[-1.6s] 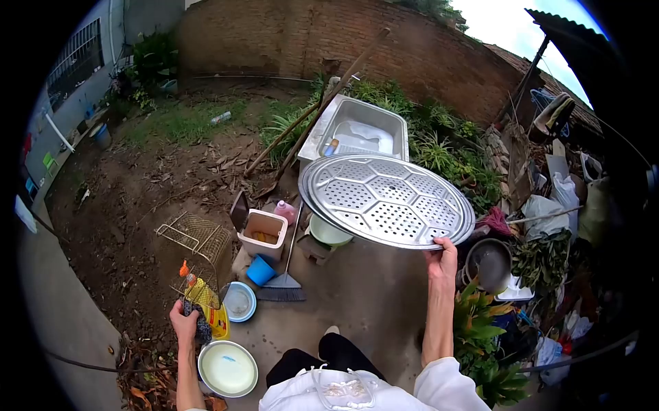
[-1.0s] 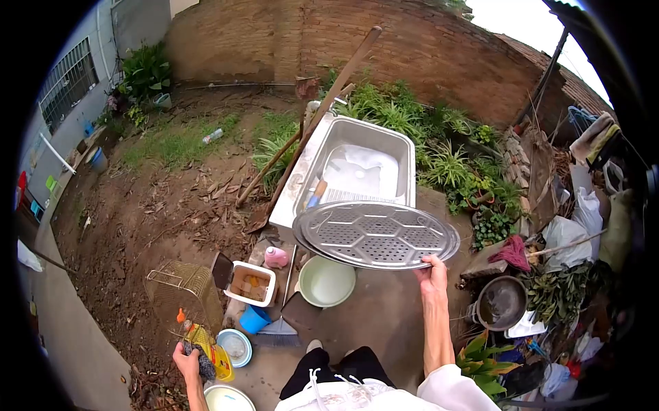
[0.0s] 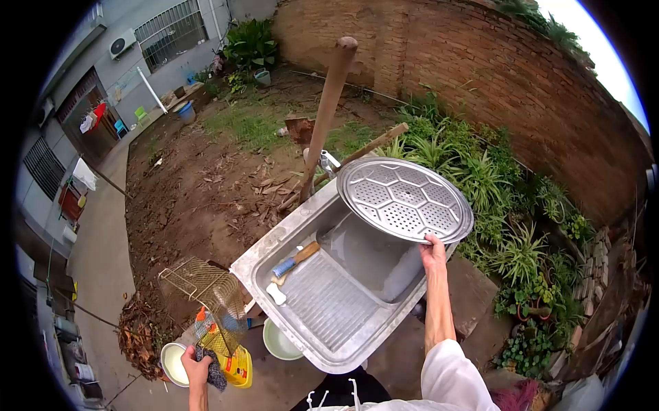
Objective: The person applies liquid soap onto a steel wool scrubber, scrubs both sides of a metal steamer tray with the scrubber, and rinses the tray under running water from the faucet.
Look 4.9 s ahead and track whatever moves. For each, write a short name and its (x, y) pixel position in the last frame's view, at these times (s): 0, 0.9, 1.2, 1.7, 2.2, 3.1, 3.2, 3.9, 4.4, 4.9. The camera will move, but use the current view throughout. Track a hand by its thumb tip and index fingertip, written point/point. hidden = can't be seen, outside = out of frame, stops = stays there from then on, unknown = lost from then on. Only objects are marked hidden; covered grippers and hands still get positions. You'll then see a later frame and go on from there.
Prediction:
wire fry basket with black handle: (203, 294) (264, 234) (257, 220) (296, 249) (323, 250) (287, 279) (295, 281) (307, 281) (303, 285) (198, 338)
yellow dish soap pump bottle: (228, 354) (250, 294) (274, 292) (321, 318) (327, 316) (390, 291) (398, 291) (397, 307) (379, 309) (334, 303)
steel wool scrubber: (213, 371) (237, 308) (258, 307) (309, 323) (326, 329) (317, 336) (325, 337) (320, 346) (327, 355) outside
left hand: (209, 358)/(204, 349) (235, 294)/(230, 287) (255, 290)/(252, 279) (307, 308)/(304, 301) (323, 314)/(320, 302) (309, 320)/(306, 315) (318, 322)/(313, 318) (296, 321)/(310, 328) (323, 327)/(319, 319) (233, 393)/(227, 385)
right hand: (425, 236)/(429, 227) (431, 264)/(422, 264) (375, 280)/(368, 284) (326, 325)/(318, 302) (334, 318)/(327, 299) (407, 286)/(408, 280) (416, 284)/(416, 279) (419, 292)/(416, 288) (397, 292)/(392, 288) (347, 284)/(341, 279)

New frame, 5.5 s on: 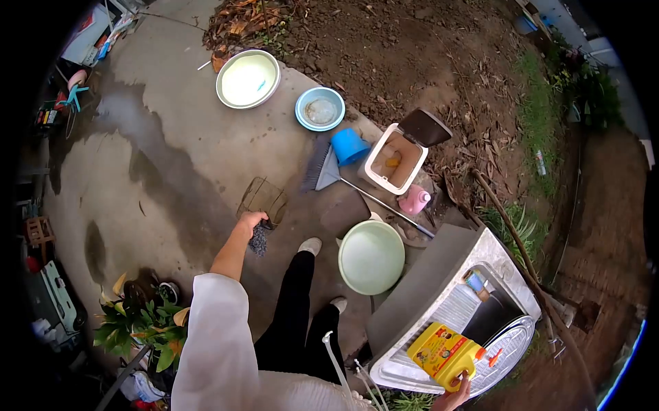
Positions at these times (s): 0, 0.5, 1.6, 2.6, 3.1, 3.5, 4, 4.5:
wire fry basket with black handle: (264, 201) (284, 172) (283, 188) stops
yellow dish soap pump bottle: (446, 357) (445, 353) (472, 339) (528, 314) (535, 284) stops
steel wool scrubber: (258, 238) (283, 213) (319, 243) (443, 342) (478, 322) (534, 293) (543, 291) (538, 296)
left hand: (267, 218)/(264, 219) (285, 192)/(284, 195) (332, 216)/(344, 223) (463, 332)/(459, 315) (499, 307)/(494, 294) (551, 279)/(549, 273) (549, 294)/(557, 271) (544, 305)/(553, 266)
right hand: (464, 377)/(464, 370) (464, 366)/(463, 367) (491, 352)/(487, 356) (539, 332)/(540, 329) (553, 301)/(559, 285) (584, 277)/(567, 270) (568, 268)/(557, 260) (575, 274)/(562, 268)

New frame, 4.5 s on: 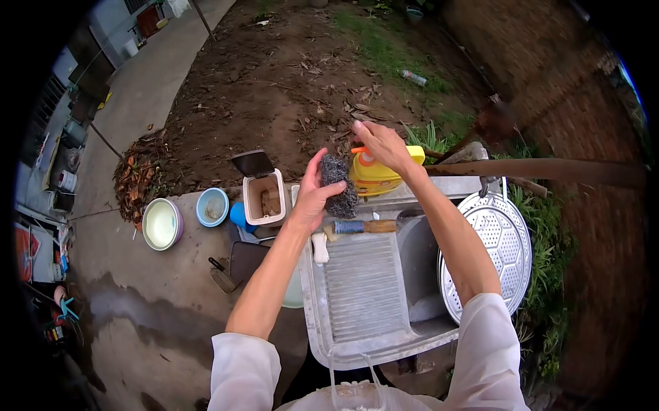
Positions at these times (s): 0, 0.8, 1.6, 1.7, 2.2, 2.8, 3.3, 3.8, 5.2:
round perforated metal steamer tray: (494, 253) (494, 253) (494, 253) (494, 253) (494, 253) (494, 253) (479, 261) (474, 259) (365, 320)
steel wool scrubber: (338, 186) (359, 246) (338, 199) (335, 181) (343, 159) (316, 197) (311, 292) (357, 312) (342, 320)
left hand: (346, 186)/(328, 151) (337, 219)/(344, 211) (319, 179)/(344, 179) (315, 160)/(337, 161) (327, 141)/(348, 140) (303, 180)/(325, 177) (303, 278)/(318, 276) (349, 300)/(362, 297) (343, 314)/(339, 297)
right hand: (354, 125)/(359, 135) (373, 258)/(378, 244) (385, 188)/(391, 177) (396, 146)/(397, 141) (374, 133)/(376, 145) (418, 183)/(418, 175) (503, 312)/(507, 318) (517, 294)/(514, 296) (443, 331)/(427, 324)

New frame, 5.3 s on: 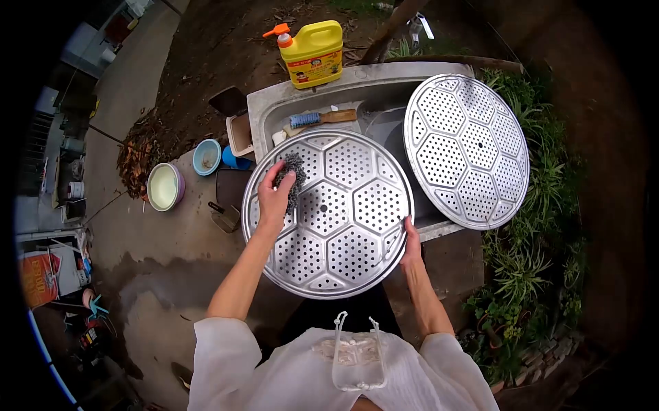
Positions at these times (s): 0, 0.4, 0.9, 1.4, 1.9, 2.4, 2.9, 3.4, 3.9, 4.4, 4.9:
round perforated metal steamer tray: (326, 213) (323, 201) (313, 190) (311, 186) (309, 185) (310, 183) stops
steel wool scrubber: (291, 178) (355, 219) (322, 160) (352, 204) (341, 189) (342, 204) (339, 158) (336, 167) (339, 186) (323, 173) (344, 211)
left hand: (290, 172)/(285, 161) (342, 225)/(363, 212) (326, 181)/(329, 176) (347, 214)/(350, 208) (331, 191)/(338, 187) (333, 205)/(340, 202) (331, 168)/(335, 162) (331, 180)/(335, 162) (331, 186)/(332, 182) (316, 166)/(317, 165) (335, 207)/(337, 199)
right hand: (407, 214)/(391, 211) (399, 207)/(398, 214) (387, 201)/(389, 210) (386, 196)/(394, 191) (377, 205)/(389, 183) (378, 205)/(389, 184) stops

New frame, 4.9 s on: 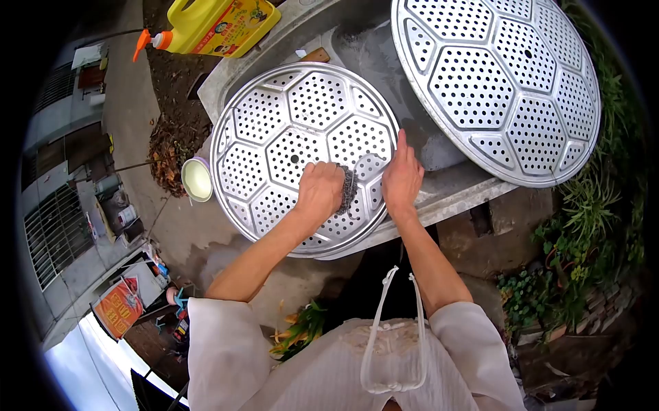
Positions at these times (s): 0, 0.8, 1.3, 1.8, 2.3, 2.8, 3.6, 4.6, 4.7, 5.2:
steel wool scrubber: (346, 189) (300, 138) (290, 140) (305, 140) (331, 148) (292, 139) (292, 139) (359, 118) (368, 123) (333, 66)
left hand: (334, 185)/(333, 177) (295, 134)/(295, 119) (282, 132)/(286, 127) (293, 134)/(303, 127) (317, 145)/(335, 136) (287, 132)/(296, 122) (291, 133)/(295, 127) (365, 129)/(366, 106) (364, 139)/(374, 122) (337, 73)/(340, 60)

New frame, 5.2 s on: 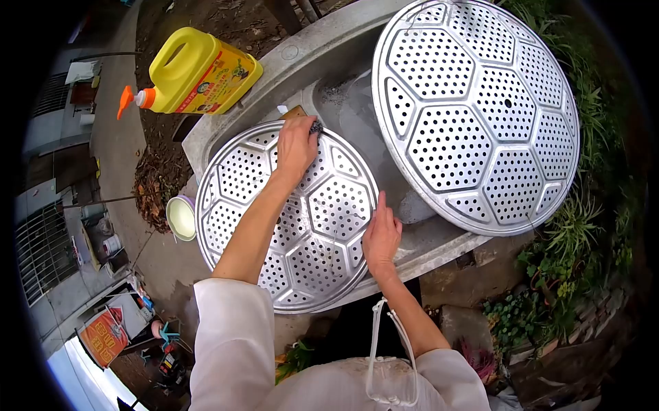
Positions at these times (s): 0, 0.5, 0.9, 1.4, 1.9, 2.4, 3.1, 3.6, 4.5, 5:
round perforated metal steamer tray: (285, 217) (286, 218) (285, 220) (268, 260) (282, 278) (279, 264) (261, 282) (265, 275) (255, 288) (259, 285)
steel wool scrubber: (314, 127) (377, 180) (316, 185) (333, 236) (357, 222) (297, 182) (291, 267) (196, 201) (161, 188) (170, 176)
left hand: (317, 135)/(321, 120) (371, 183)/(380, 178) (324, 195)/(319, 171) (335, 233)/(332, 209) (355, 239)/(336, 194) (323, 218)/(275, 158) (258, 247)/(257, 220) (190, 198)/(175, 168) (154, 186)/(147, 164) (161, 183)/(161, 149)
right hand: (373, 218)/(384, 193) (373, 217)/(382, 193) (372, 181)/(370, 180) (334, 243)/(339, 239) (369, 254)/(376, 255) (395, 239)/(397, 237) (356, 287)/(368, 281) (378, 304)/(386, 291) (336, 317)/(365, 309) (346, 297)/(372, 292)

